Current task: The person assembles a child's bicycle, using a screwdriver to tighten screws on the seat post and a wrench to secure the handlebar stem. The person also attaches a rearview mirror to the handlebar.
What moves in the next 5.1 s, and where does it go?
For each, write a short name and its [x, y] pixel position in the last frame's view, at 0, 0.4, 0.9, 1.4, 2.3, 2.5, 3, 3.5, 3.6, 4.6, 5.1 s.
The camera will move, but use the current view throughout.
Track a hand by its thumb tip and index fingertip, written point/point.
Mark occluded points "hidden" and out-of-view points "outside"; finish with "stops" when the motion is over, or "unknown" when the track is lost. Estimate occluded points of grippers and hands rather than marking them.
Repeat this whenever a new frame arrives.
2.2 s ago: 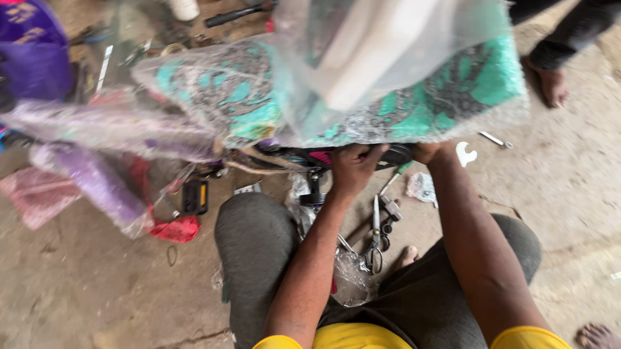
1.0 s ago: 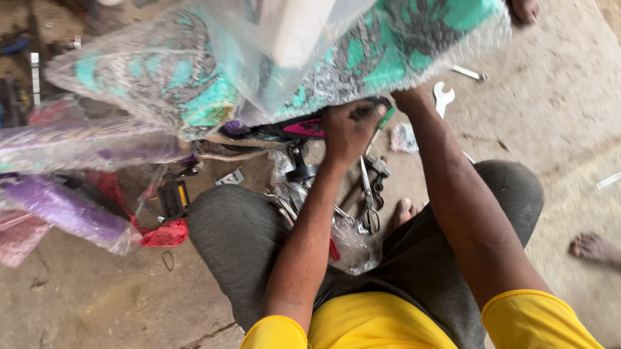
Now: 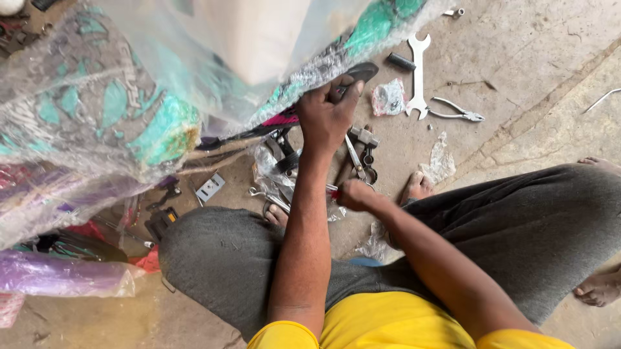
red screwdriver: [335, 193] [427, 144] [402, 155] [417, 152] [417, 147] [419, 148] [425, 147] [407, 158] [414, 152] [417, 155] [413, 162]
right hand: [337, 196]/[346, 201] [421, 182]/[430, 158] [402, 192]/[414, 165] [397, 183]/[418, 159] [397, 174]/[388, 163] [388, 183]/[406, 161] [392, 187]/[407, 165] [391, 177]/[399, 159] [390, 181]/[390, 165] [409, 169]/[416, 150] [401, 171]/[397, 157]

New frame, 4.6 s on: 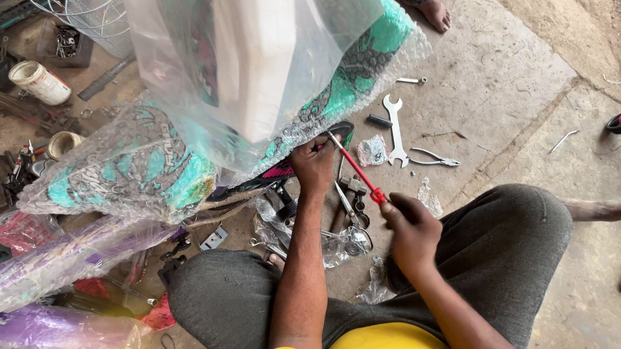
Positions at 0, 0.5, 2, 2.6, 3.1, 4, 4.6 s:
purple and teal child's bicycle: [189, 208] [190, 203] [187, 202] [190, 197] [190, 198] [191, 191] [186, 195]
right hand: [390, 204]/[393, 188] [383, 207]/[379, 195] [368, 215]/[378, 190] [383, 201]/[389, 187] [377, 209]/[372, 192] [377, 199]/[377, 184] [375, 203]/[382, 180]

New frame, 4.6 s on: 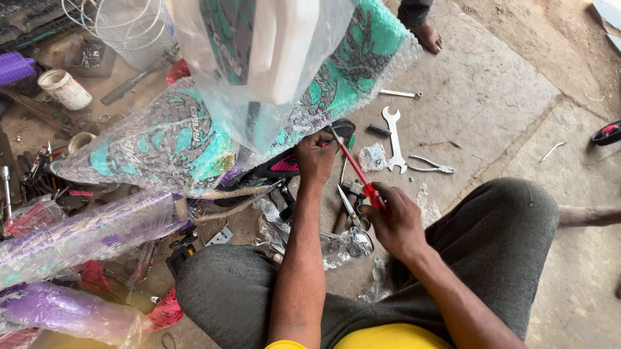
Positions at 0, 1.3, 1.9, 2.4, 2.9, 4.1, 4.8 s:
purple and teal child's bicycle: [199, 194] [222, 194] [205, 195] [205, 190] [205, 190] [251, 179] [271, 190]
red screwdriver: [366, 185] [417, 201] [417, 201] [417, 201] hidden hidden hidden
silver ring wrench: [399, 93] [399, 93] [396, 107] [355, 131] [233, 200] [131, 197] [166, 207]
left hand: [341, 140]/[339, 141] [347, 154]/[342, 154] [326, 177]/[321, 172] [321, 182]/[312, 179] unknown
right hand: [375, 203]/[382, 184] [423, 155]/[421, 153] [408, 122]/[407, 120] [403, 146]/[402, 146] [275, 190]/[267, 175] [164, 194]/[144, 185] [198, 192]/[172, 186]

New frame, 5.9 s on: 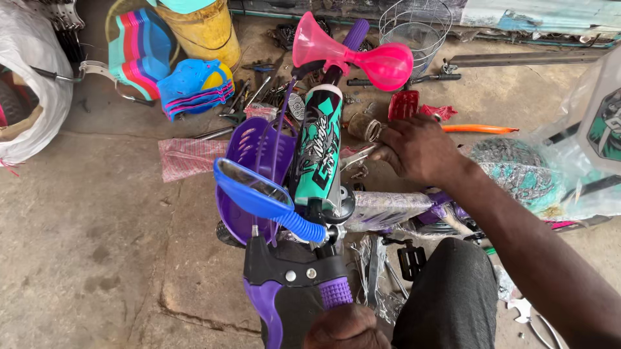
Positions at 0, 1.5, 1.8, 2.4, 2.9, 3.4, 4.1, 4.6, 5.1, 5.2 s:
purple and teal child's bicycle: [408, 207] [395, 194] [395, 194] [404, 189] [407, 186] [414, 191] [414, 191] [414, 191] [405, 164] [410, 162]
silver ring wrench: [361, 155] [411, 123] [399, 163] [384, 194] [383, 192] hidden hidden hidden [391, 244] [391, 244]
left hand: [427, 329]/[430, 332] outside/[389, 323] outside/[309, 294] [327, 241]/[321, 244] [348, 223]/[341, 224] [240, 189]/[222, 171] [256, 204]/[235, 186] [405, 297]/[396, 276] [321, 267]/[308, 254] [315, 264]/[308, 260]
right hand: [375, 155]/[386, 144] [417, 146]/[405, 153] [399, 181]/[391, 185] [386, 210]/[387, 208] [384, 208]/[385, 208] [383, 230]/[385, 226] [454, 122]/[452, 120] [409, 111]/[409, 108] [586, 154]/[596, 158] [613, 157]/outside

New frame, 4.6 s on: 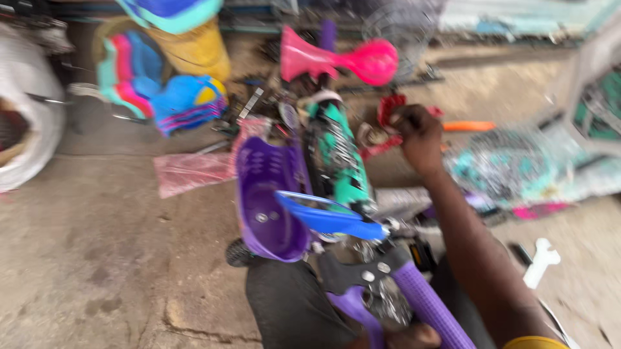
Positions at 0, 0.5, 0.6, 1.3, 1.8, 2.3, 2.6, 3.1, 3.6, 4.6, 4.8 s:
purple and teal child's bicycle: [408, 202] [401, 178] [405, 177] [376, 161] [378, 155] [374, 162] [372, 158] [374, 159] [372, 165] [371, 161] [376, 161]
left hand: [414, 310]/[403, 290] [329, 287]/[315, 274] [323, 284]/[316, 280] [304, 192]/[304, 175] [309, 197]/[313, 187] [318, 172]/[323, 158] [307, 164]/[310, 145] [315, 171]/[319, 159] [310, 169]/[313, 162] [294, 139]/[288, 118] [308, 154]/[301, 125]
right hand: [399, 122]/[399, 119] [569, 154]/[579, 158] [594, 156]/[614, 156] [541, 132]/[541, 128] [415, 219]/[412, 223] [346, 227]/[350, 230] [341, 233]/[342, 234] [339, 227]/[339, 228] [343, 236]/[352, 233] [351, 246]/[360, 244] [351, 247]/[361, 243]

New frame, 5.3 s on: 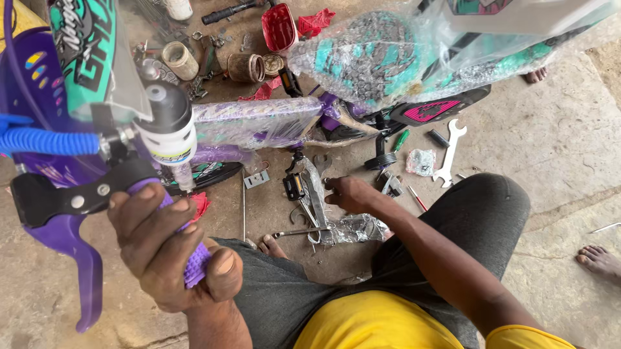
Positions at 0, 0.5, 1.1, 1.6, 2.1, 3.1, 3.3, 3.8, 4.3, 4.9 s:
purple and teal child's bicycle: [291, 121] [295, 111] [319, 110] [320, 114] [319, 112] [323, 121] [330, 115] [336, 111] [358, 107] [401, 111]
left hand: [222, 260]/[197, 228] [208, 185]/[185, 159] [280, 217]/[272, 199] [341, 267]/[328, 248] [296, 183]/[284, 174] [237, 163]/[232, 162] [253, 166]/[248, 165] [263, 159]/[255, 159] [285, 155]/[277, 155] [328, 176]/[320, 179]
right hand: [328, 198]/[327, 190] [332, 199]/[330, 184] [360, 130]/[362, 122] [334, 126]/[335, 118] [328, 118]/[334, 89] [345, 119]/[342, 99] [356, 115]/[356, 89] [352, 121]/[369, 83] [388, 122]/[402, 86] [420, 127]/[432, 97]

